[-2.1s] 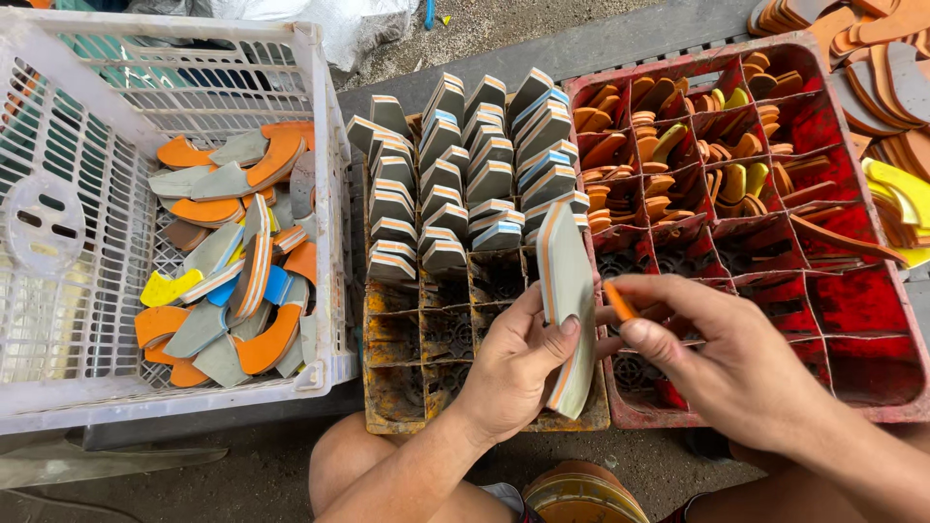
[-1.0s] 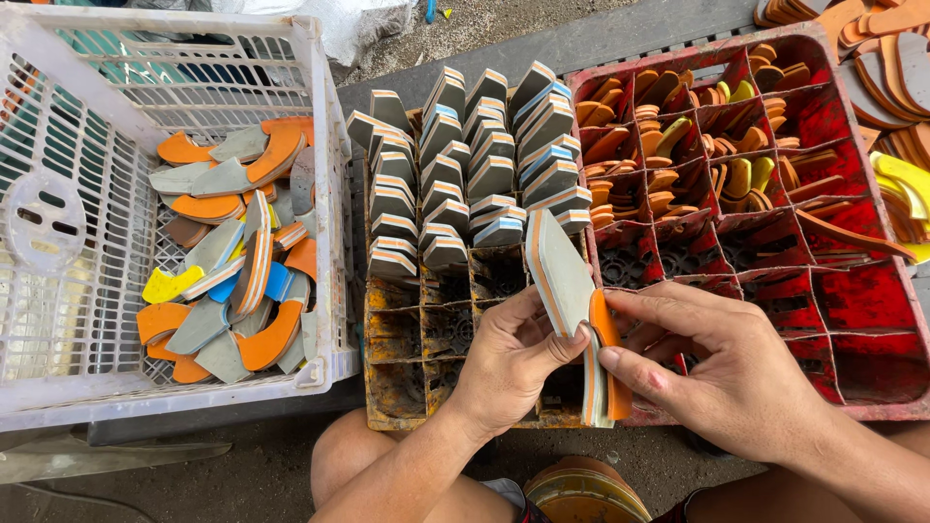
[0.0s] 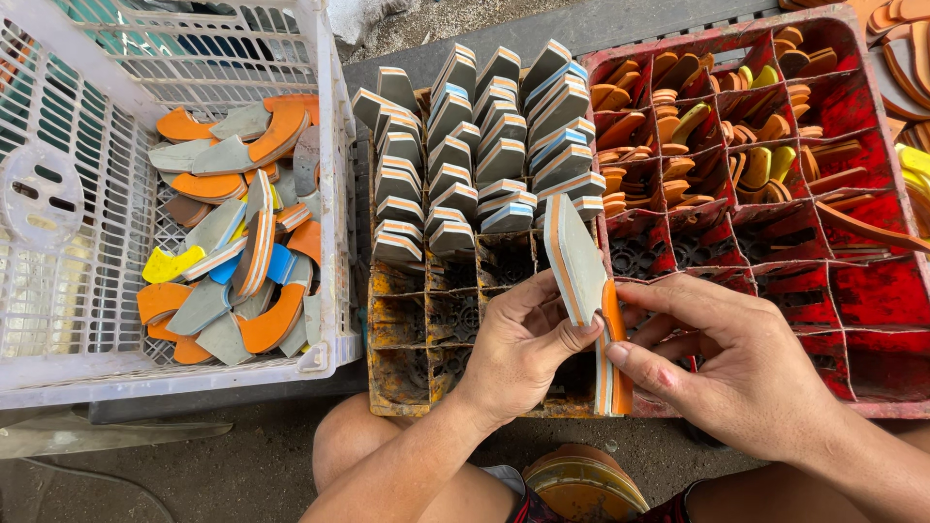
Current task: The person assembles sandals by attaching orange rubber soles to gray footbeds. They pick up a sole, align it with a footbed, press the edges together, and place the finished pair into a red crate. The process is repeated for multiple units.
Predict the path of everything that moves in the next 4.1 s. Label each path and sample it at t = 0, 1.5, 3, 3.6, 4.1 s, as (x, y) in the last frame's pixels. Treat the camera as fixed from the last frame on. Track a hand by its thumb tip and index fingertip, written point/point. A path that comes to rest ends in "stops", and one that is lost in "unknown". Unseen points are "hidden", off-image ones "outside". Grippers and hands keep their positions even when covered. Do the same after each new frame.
gray layered foam footbed: (584, 298) (584, 302) (663, 251) (673, 257) (686, 263)
curved orange rubber sole: (616, 349) (624, 362) (641, 325) (655, 338) (655, 339)
left hand: (596, 322)/(599, 278) (606, 330)/(608, 276) (654, 387)/(623, 303) (652, 418)/(634, 318) (634, 406)/(611, 306)
right hand: (626, 358)/(616, 286) (627, 359)/(625, 301) (669, 296)/(686, 274) (699, 309)/(689, 275) (714, 345)/(694, 285)

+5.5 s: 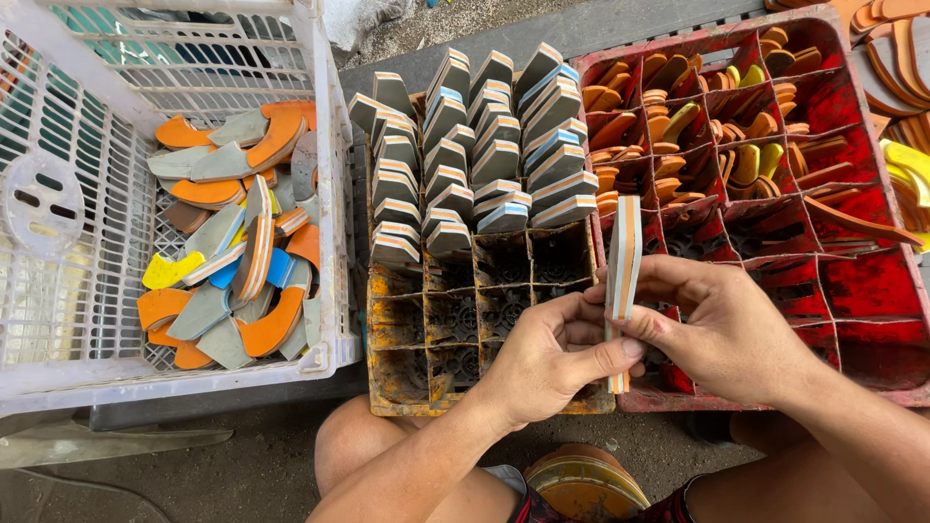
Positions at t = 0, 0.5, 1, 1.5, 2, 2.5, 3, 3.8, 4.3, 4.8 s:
gray layered foam footbed: (623, 288) (616, 286) (529, 265) (531, 268) (520, 273) (524, 273) (523, 270) (520, 316) (534, 316) (520, 300)
curved orange rubber sole: hidden hidden (578, 291) (574, 297) (570, 298) (571, 306) (569, 305) (591, 307) (591, 300) (591, 310)
left hand: (628, 345)/(629, 323) (622, 339)/(629, 321) (570, 285)/(586, 269) (560, 288)/(554, 242) (553, 283)/(550, 254) (553, 284)/(545, 260) (556, 285)/(542, 260) (583, 316)/(552, 269) (583, 304)/(567, 266) (578, 294)/(581, 276)
right hand: (619, 315)/(603, 288) (615, 310)/(600, 280) (605, 368)/(588, 294) (603, 373)/(574, 320) (594, 382)/(556, 330) (588, 380)/(560, 340) (594, 376)/(563, 339) (578, 371)/(590, 272) (580, 346)/(587, 292) (566, 363)/(601, 306)

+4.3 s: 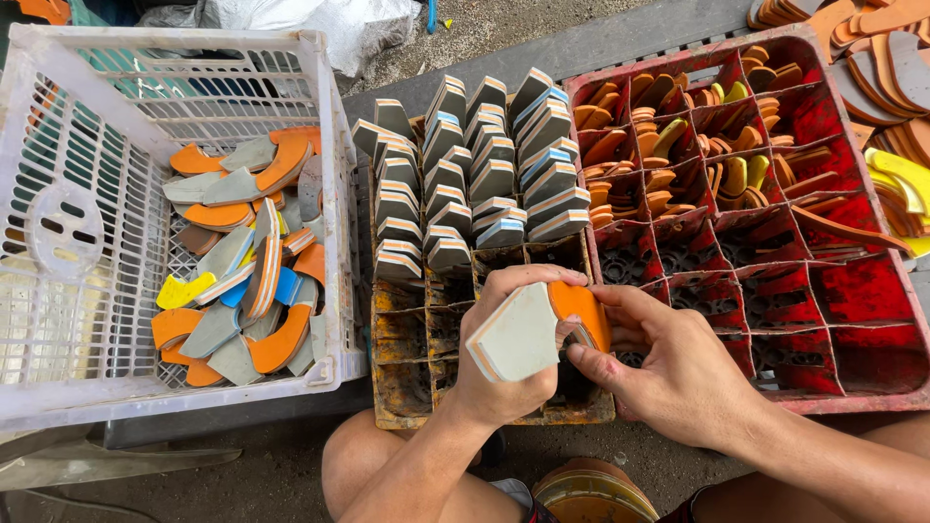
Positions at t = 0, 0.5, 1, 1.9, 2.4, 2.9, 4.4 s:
gray layered foam footbed: (530, 327) (517, 312) (525, 260) (550, 239) (577, 249) (577, 253) (563, 241)
curved orange rubber sole: (584, 311) (585, 320) (576, 298) hidden hidden hidden (555, 303)
curved brownish-orange rubber sole: (849, 234) (849, 234) (849, 234) (880, 211) (690, 299) (704, 302) (829, 190)
left hand: (575, 314)/(558, 278) (569, 304)/(572, 288) (541, 292)/(548, 279) (530, 297)/(567, 266) (566, 320)/(585, 282) (568, 320)/(587, 285) (577, 330)/(553, 293)
right hand: (576, 355)/(582, 303) (564, 373)/(597, 317) (589, 334)/(605, 308) (929, 170)/(908, 142) (674, 291)/(688, 258) (709, 269)/(688, 262) (873, 171)/(900, 168)

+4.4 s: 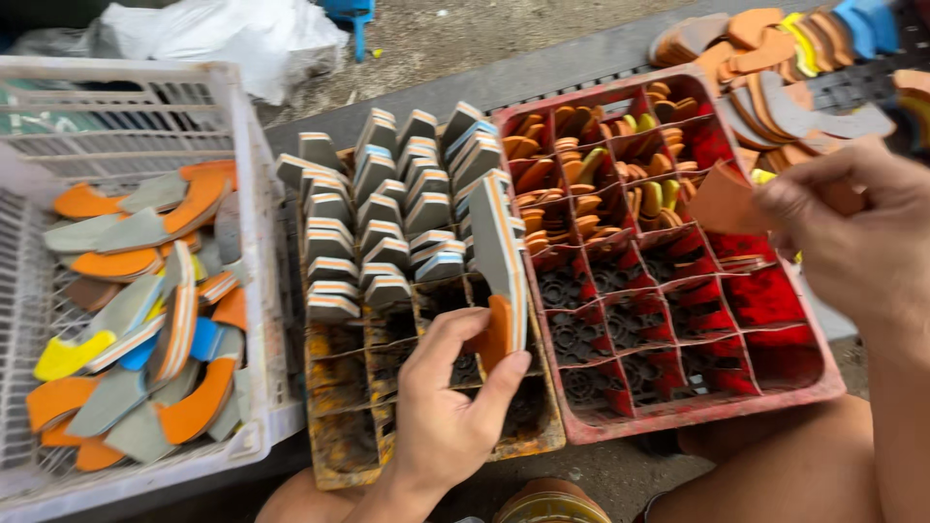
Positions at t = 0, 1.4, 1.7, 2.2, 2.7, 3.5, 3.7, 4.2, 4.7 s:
gray layered foam footbed: (498, 269) (531, 267) (533, 267) (536, 287) (521, 341) (533, 335) (544, 319) (559, 310) (574, 304)
curved orange rubber sole: (496, 331) (523, 323) (523, 321) (522, 340) (504, 385) (512, 375) (522, 363) (533, 353) (544, 352)
left hand: (520, 357)/(494, 321) (547, 351)/(526, 313) (547, 351)/(523, 314) (541, 369)/(512, 326) (494, 379)/(498, 364) (511, 379)/(505, 350) (536, 382)/(519, 334) (548, 374)/(525, 330) (552, 380)/(533, 330)
right hand: (764, 186)/(785, 182) (727, 226)/(766, 219) (741, 216)/(749, 207) (775, 252)/(720, 220) (820, 238)/(796, 230) (787, 240)/(775, 234) (780, 235)/(768, 225) (769, 246)/(765, 234) (774, 239)/(761, 237)

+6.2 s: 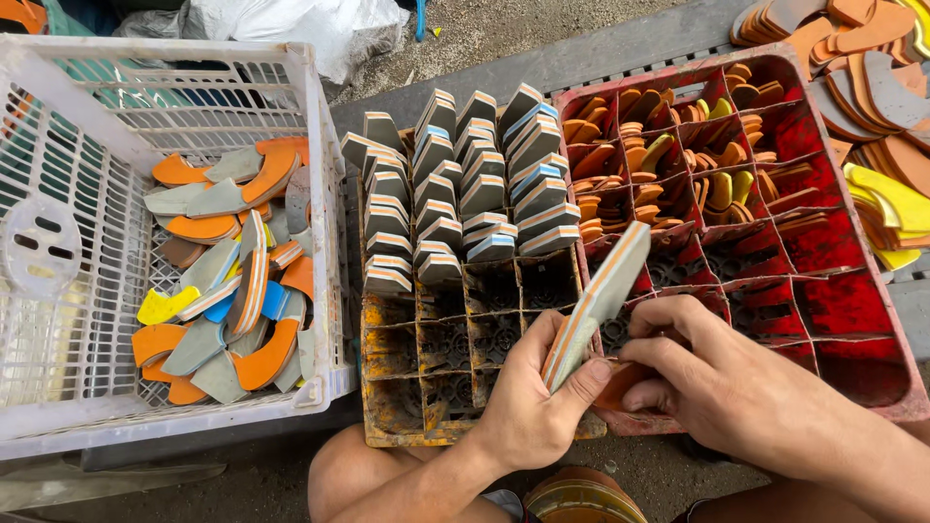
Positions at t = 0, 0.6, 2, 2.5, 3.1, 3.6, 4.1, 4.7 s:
gray layered foam footbed: (596, 308) (537, 281) (541, 290) (559, 283) (562, 284) (561, 286) (581, 277) (651, 299)
curved orange rubber sole: (555, 349) hidden (526, 315) (555, 329) (560, 330) (561, 332) (585, 332) (610, 331)
dark orange rubber sole: (622, 386) (837, 244) hidden hidden hidden hidden hidden hidden
curved light orange rubber sole: hidden (607, 339) (647, 319) (587, 318) (585, 330) (585, 332) (580, 350) hidden
left hand: (603, 367)/(592, 353) (557, 325)/(550, 328) (529, 328)/(552, 310) (579, 360)/(587, 318) (574, 360)/(588, 317) (575, 361)/(586, 324) (544, 331)/(587, 304) (613, 369)/(618, 332)
right hand: (646, 405)/(629, 360) (890, 244)/(881, 229) (653, 342)/(627, 291) (592, 363)/(587, 293) (593, 388)/(585, 302) (595, 387)/(587, 306) (622, 315)/(640, 289) (605, 341)/(581, 312)

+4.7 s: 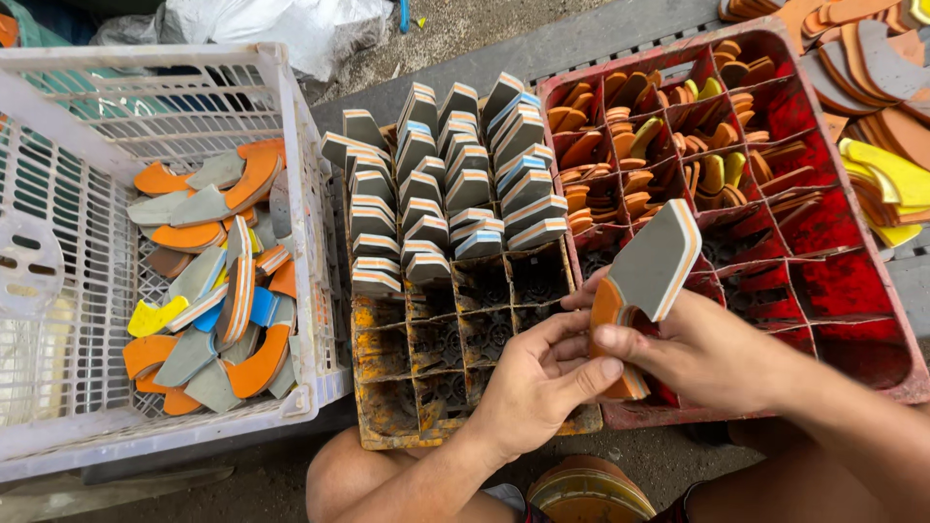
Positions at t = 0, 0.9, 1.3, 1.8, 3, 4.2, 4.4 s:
gray layered foam footbed: (647, 288) (627, 289) (639, 288) (661, 297) (617, 298) stops
curved orange rubber sole: (606, 323) (600, 332) (590, 347) (594, 339) (585, 331) stops
left hand: (609, 362)/(614, 322) (602, 359)/(622, 337) (592, 359)/(625, 341) (599, 380)/(606, 335) (602, 360)/(583, 336) (603, 365)/(587, 336) (604, 368)/(588, 329)
right hand: (601, 333)/(575, 304) (597, 325)/(588, 308) (615, 318)/(594, 312) (632, 334)/(623, 303) (595, 335)/(582, 315) (587, 332)/(586, 313) (587, 335)/(579, 307)

